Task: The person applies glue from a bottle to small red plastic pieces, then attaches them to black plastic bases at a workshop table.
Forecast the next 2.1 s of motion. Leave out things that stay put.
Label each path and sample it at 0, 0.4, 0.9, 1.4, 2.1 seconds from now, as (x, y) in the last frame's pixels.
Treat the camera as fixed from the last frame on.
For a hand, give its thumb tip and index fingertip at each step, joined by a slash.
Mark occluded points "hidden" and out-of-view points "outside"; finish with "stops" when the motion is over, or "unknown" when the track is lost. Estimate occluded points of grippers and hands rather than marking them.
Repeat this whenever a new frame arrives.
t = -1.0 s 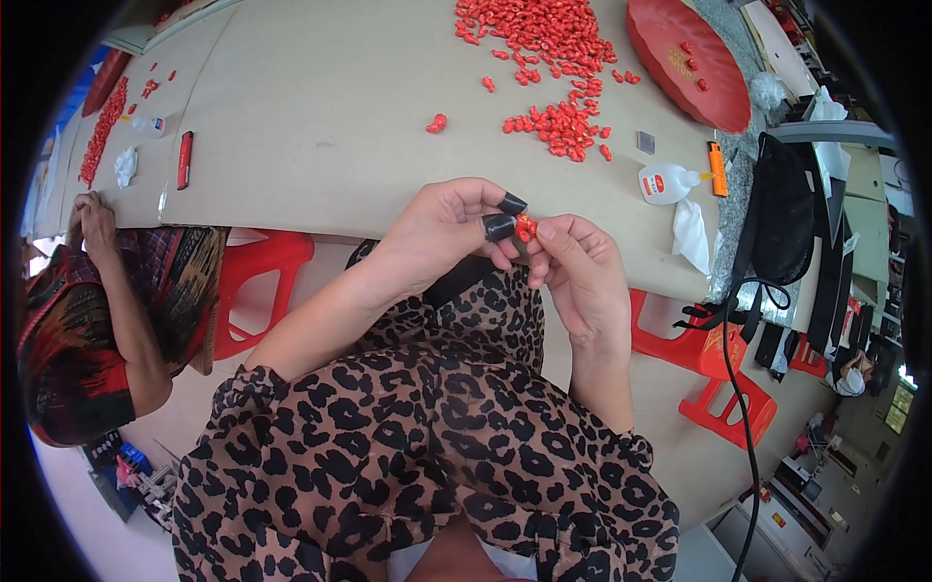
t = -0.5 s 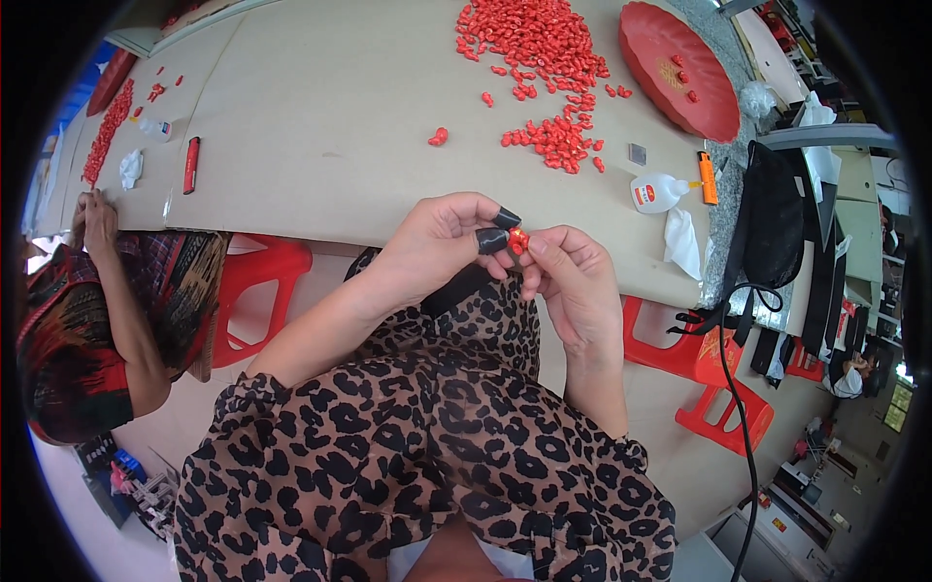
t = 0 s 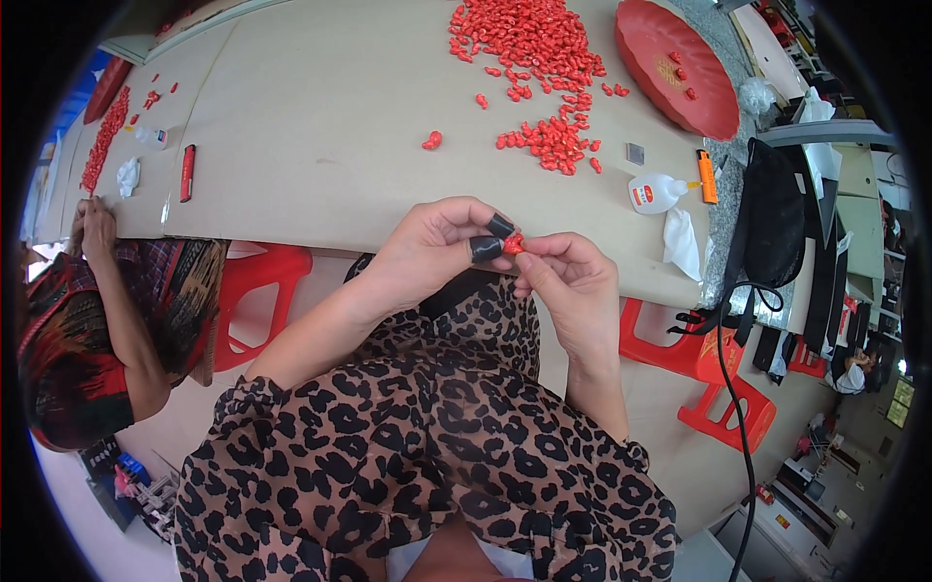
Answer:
small red plastic cluster: (513, 243) (512, 241) (595, 85) (626, 81) (666, 78)
small red plastic cluster: (433, 141) (433, 141) (433, 141) (439, 151) (517, 229)
left hand: (505, 246)/(513, 235) (498, 245)/(507, 230) (419, 164)/(432, 140) (426, 172)/(446, 146) (470, 234)/(500, 215)
right hand: (530, 256)/(527, 246) (525, 254)/(527, 230) (603, 98)/(593, 95) (650, 57)/(639, 53) (519, 235)/(511, 227)

